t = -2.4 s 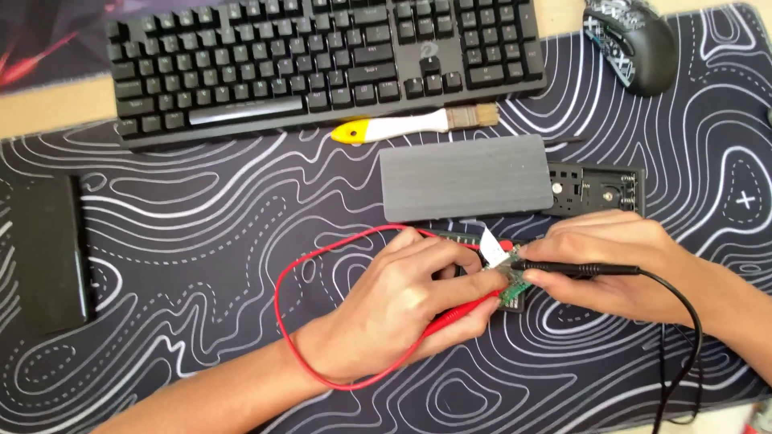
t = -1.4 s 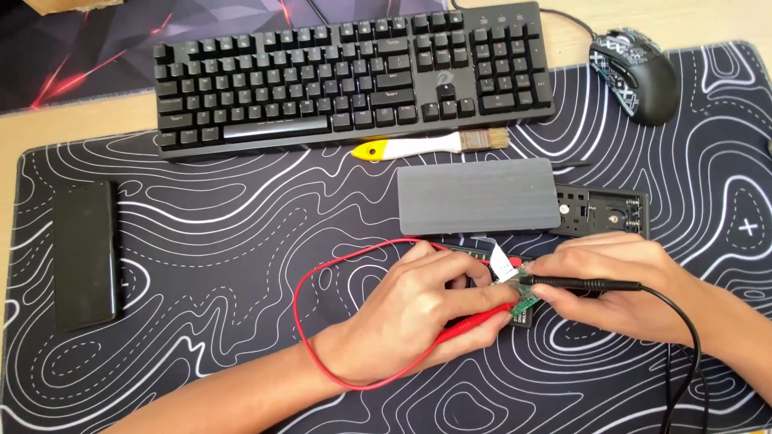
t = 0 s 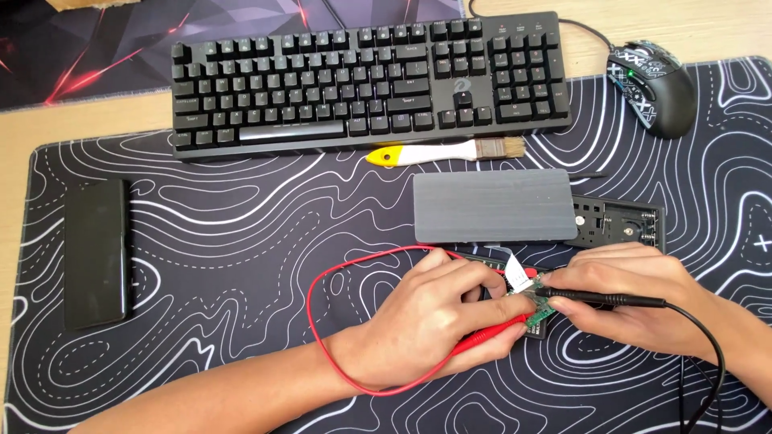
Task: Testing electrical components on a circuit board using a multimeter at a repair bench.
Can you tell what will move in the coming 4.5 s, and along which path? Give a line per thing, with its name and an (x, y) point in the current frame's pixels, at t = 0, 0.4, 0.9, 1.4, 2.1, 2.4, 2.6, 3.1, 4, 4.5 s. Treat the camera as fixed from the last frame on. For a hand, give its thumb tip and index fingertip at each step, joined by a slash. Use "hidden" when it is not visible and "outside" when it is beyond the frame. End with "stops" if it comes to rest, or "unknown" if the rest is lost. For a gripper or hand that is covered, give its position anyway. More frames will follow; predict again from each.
black multimeter probe: (601, 298) (604, 304) (604, 306) (622, 313) (610, 308) stops
red multimeter probe: (490, 333) (490, 334) (492, 332) (509, 334) (498, 331) stops
small green circuit board: (536, 304) (536, 304) (538, 302) (551, 303) (546, 303) (541, 303) stops
left hand: (523, 329)/(529, 310) (524, 323)/(526, 310) (528, 323)/(531, 308) (544, 322)/(549, 306) (534, 321)/(537, 309) stops
right hand: (553, 310)/(543, 281) (551, 312)/(543, 285) (552, 314)/(545, 287) (564, 317)/(558, 288) (557, 312)/(550, 286) stops

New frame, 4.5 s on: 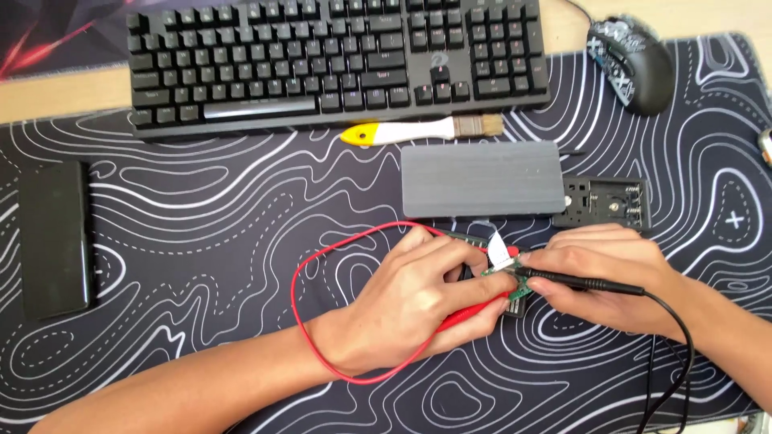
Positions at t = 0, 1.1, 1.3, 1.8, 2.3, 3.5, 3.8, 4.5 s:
black multimeter probe: (579, 281) (675, 88) (674, 88) (705, 150) (596, 288) (595, 277) stops
right hand: (528, 288)/(521, 263) (639, 92)/(639, 67) (638, 91)/(639, 67) (669, 147)/(650, 106) (554, 301)/(534, 285) (549, 284)/(543, 272) stops

